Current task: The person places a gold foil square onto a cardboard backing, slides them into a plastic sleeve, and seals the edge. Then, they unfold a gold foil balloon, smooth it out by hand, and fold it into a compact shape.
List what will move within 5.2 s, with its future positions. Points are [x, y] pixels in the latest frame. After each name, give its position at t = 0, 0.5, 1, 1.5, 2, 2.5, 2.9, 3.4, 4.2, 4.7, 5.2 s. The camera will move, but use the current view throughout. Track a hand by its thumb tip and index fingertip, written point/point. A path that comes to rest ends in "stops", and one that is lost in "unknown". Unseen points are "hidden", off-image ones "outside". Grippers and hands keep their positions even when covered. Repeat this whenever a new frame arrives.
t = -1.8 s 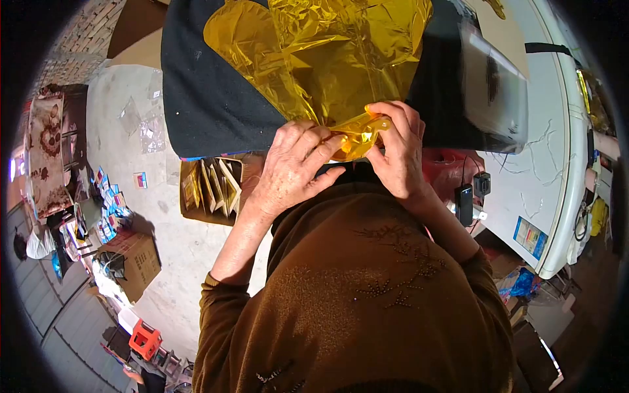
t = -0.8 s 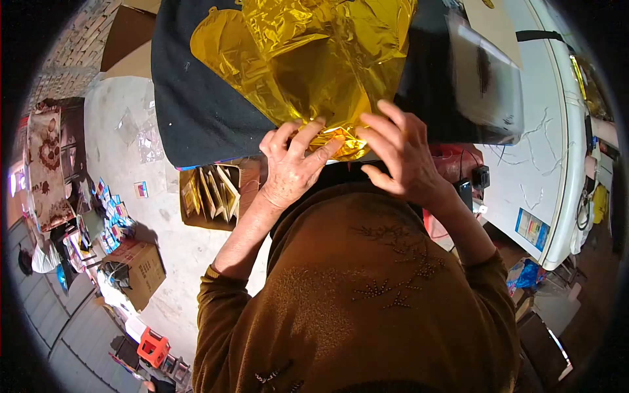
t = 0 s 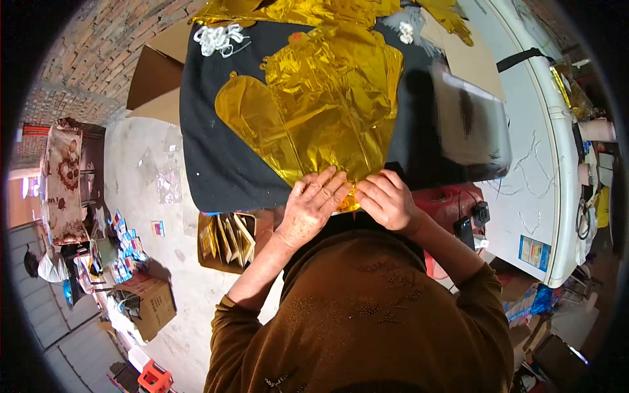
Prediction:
gold foil balloon: [322, 114] [322, 102] [321, 105] [314, 110] [311, 104] [310, 103] [312, 103] [308, 103] [314, 90] [312, 95] [316, 95]
left hand: [331, 200]/[346, 184] [322, 193]/[334, 177] [321, 197]/[337, 180] [323, 196]/[340, 179] [325, 198]/[345, 174] [324, 193]/[341, 173] [322, 189]/[339, 172] [321, 190]/[337, 171] [316, 178]/[334, 161] [322, 181]/[335, 156] [324, 186]/[332, 144]
right hand: [363, 202]/[359, 193] [358, 171]/[345, 145] [306, 122]/[287, 96] [294, 54]/[281, 36] [283, 61]/[276, 42] [280, 50]/[280, 46] [276, 46]/[275, 41] [241, 82]/[245, 69] [292, 92]/[278, 63] [297, 54]/[286, 29] [352, 187]/[340, 157]

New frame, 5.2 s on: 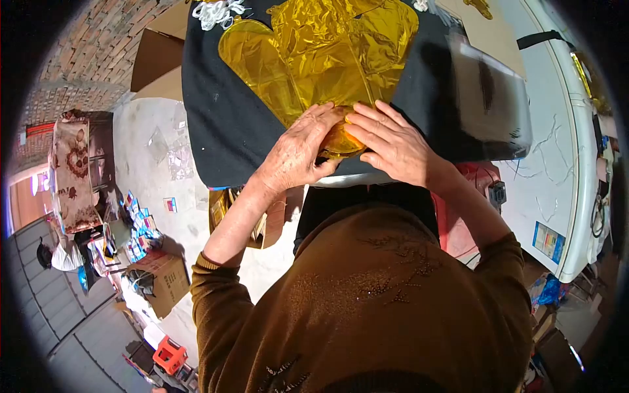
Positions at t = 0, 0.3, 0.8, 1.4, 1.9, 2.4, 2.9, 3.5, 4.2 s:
left hand: [333, 157]/[341, 112] [339, 162]/[337, 109] [352, 103]/[351, 70] [356, 109]/[353, 72] [357, 110]/[349, 68] [350, 60]/[338, 31] [349, 63]/[337, 34] [351, 62]/[335, 30] [335, 59]/[321, 25]
right hand: [364, 158]/[350, 126] [362, 161]/[348, 135] [365, 162]/[345, 143] [366, 172]/[349, 154] [354, 162]/[346, 149] [356, 168]/[348, 154] [382, 91]/[387, 85] [381, 41]/[389, 39] [327, 31]/[341, 35]

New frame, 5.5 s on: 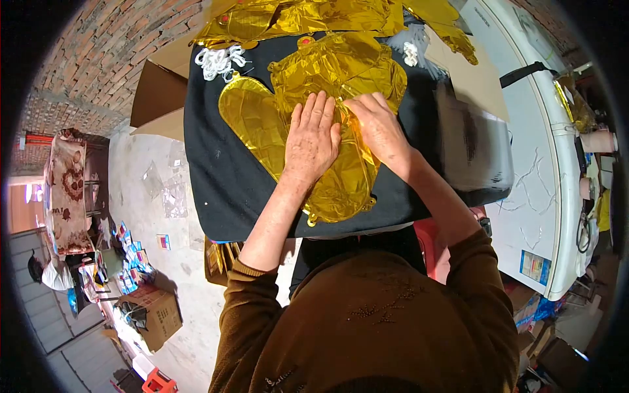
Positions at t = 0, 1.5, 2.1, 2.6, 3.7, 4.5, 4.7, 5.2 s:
right hand: [361, 117]/[349, 105] [380, 77]/[377, 69] [320, 50]/[308, 41] [280, 72]/[277, 62] [280, 65]/[276, 62] [283, 63]/[276, 62] [282, 62]/[275, 63] [278, 60]/[274, 60]

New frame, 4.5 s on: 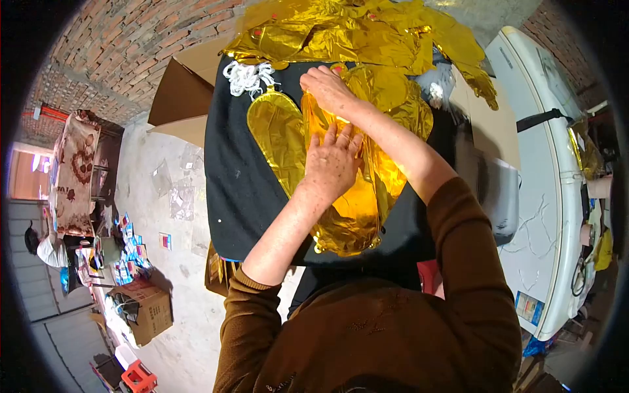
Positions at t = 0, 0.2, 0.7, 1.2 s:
right hand: [312, 89]/[305, 87] [311, 88]/[304, 88] [307, 85]/[303, 85] [340, 118]/[327, 107]

